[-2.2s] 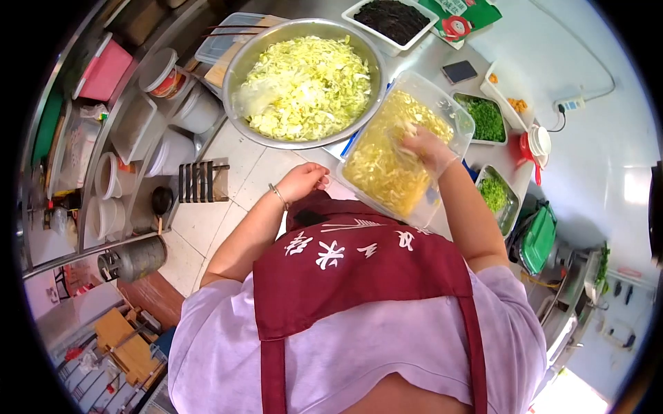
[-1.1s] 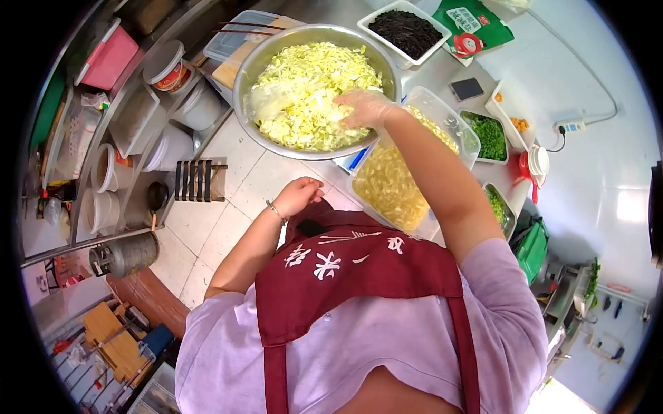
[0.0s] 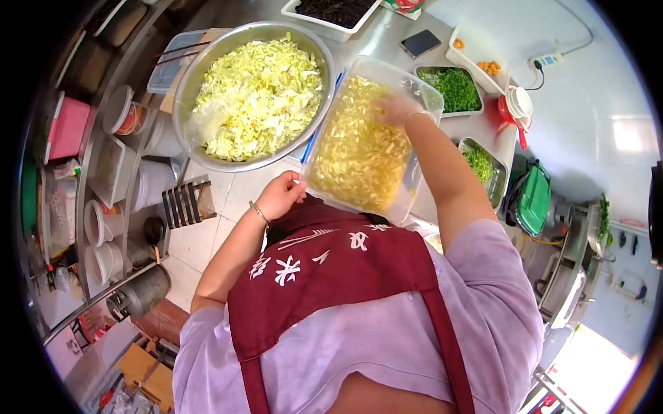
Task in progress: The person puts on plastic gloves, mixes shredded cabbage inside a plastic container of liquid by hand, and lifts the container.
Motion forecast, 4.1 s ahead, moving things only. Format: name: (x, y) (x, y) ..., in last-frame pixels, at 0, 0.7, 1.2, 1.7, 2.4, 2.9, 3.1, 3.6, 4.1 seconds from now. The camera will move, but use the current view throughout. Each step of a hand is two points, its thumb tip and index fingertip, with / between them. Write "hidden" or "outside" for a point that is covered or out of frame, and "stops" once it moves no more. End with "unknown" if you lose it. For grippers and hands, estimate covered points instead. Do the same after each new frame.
handful of shredded cabbage: hidden hidden hidden (317, 176) (315, 174) (330, 160) (350, 148) (361, 143) (278, 82)
right hand: (379, 116)/(378, 102) (357, 160)/(359, 145) (321, 181)/(326, 168) (309, 186)/(313, 174) (309, 187)/(316, 169) (324, 172)/(329, 161) (342, 156)/(339, 145) (356, 146)/(348, 137) (271, 94)/(281, 76)

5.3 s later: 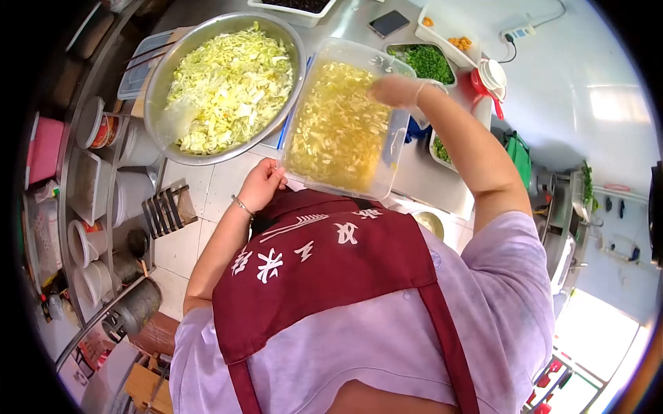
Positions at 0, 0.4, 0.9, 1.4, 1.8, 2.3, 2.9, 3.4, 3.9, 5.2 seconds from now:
right hand: (373, 98)/(367, 95) (389, 154)/(388, 152) (397, 164)/(389, 164) (372, 118)/(367, 117) (380, 154)/(378, 156) (384, 83)/(382, 84) (346, 95)/(351, 78) (323, 96)/(330, 78) (303, 134)/(304, 119) (292, 175)/(291, 169)

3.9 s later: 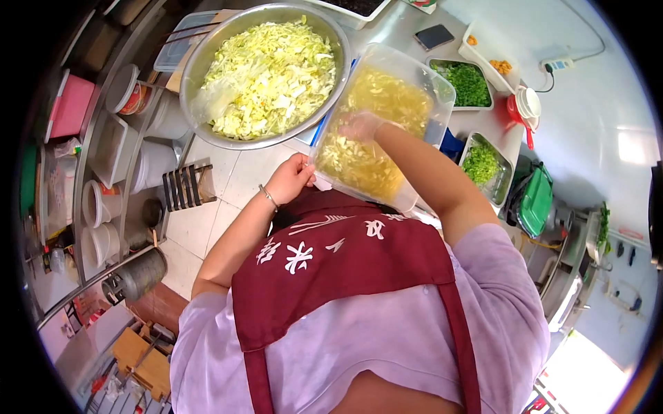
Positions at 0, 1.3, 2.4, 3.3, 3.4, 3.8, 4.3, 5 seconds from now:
handful of shredded cabbage: hidden (329, 165) (354, 116) hidden hidden hidden hidden hidden
right hand: (339, 136)/(341, 120) (322, 174)/(321, 168) (347, 117)/(348, 115) (345, 48)/(340, 50) (374, 50)/(370, 57) (406, 89)/(402, 86) (383, 95)/(383, 85) (340, 147)/(340, 136)

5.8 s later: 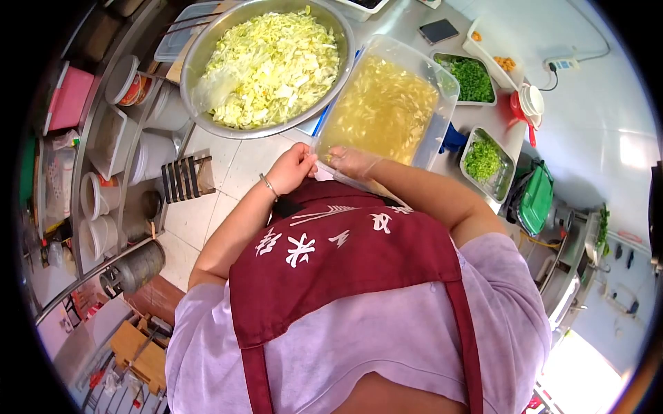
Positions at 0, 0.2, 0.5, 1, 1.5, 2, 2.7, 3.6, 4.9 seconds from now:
handful of shredded cabbage: (333, 157) (331, 156) (331, 157) (344, 132) (294, 52) hidden hidden hidden hidden
right hand: (329, 162)/(326, 159) (328, 162)/(327, 161) (324, 160)/(327, 162) (338, 154)/(335, 139) (291, 50)/(299, 46) (360, 25)/(357, 34) (384, 71)/(383, 62) (342, 149)/(339, 140) (328, 170)/(325, 161)

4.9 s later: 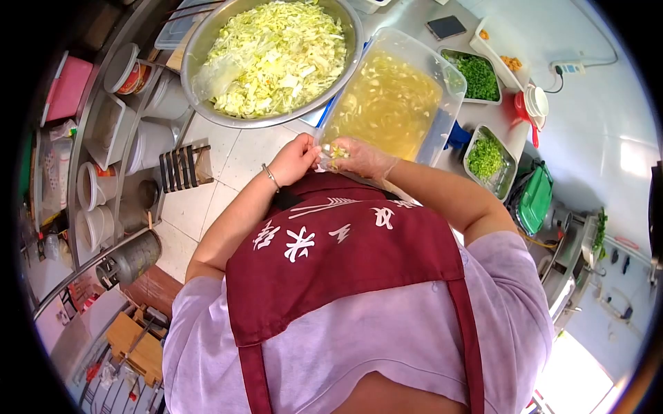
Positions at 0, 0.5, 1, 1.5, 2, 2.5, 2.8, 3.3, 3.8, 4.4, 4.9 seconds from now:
handful of shredded cabbage: (335, 153) (354, 122) (376, 93) (300, 33) hidden hidden hidden hidden hidden hidden hidden
handful of shredded cabbage: hidden hidden hidden hidden hidden hidden hidden hidden hidden (339, 152) (350, 130)
right hand: (332, 163)/(330, 154) (348, 124)/(349, 123) (367, 92)/(370, 88) (292, 38)/(299, 31) (366, 20)/(361, 27) (417, 81)/(416, 77) (401, 85)/(406, 80) (390, 134)/(376, 119) (362, 171)/(344, 153) (333, 155)/(334, 155) (343, 137)/(345, 139)

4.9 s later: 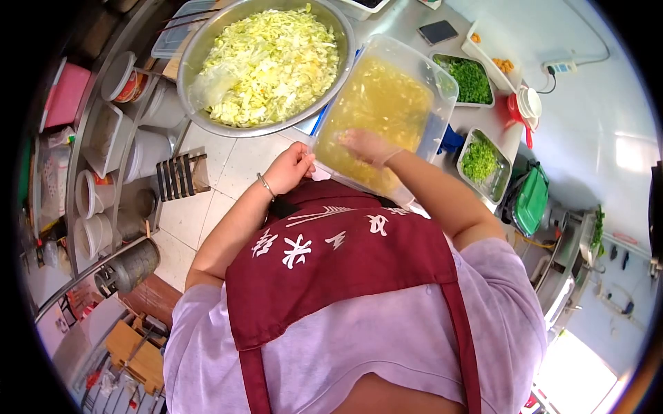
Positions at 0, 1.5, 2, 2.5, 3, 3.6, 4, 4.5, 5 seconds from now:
handful of shredded cabbage: hidden hidden hidden hidden hidden hidden (327, 157) (331, 148) (352, 61)
right hand: (337, 144)/(339, 146) (361, 34)/(351, 35) (414, 87)/(414, 90) (385, 77)/(385, 71) (359, 113)/(355, 110) (337, 161)/(321, 155) (321, 168)/(314, 155) (323, 155)/(322, 154) (344, 66)/(343, 68)

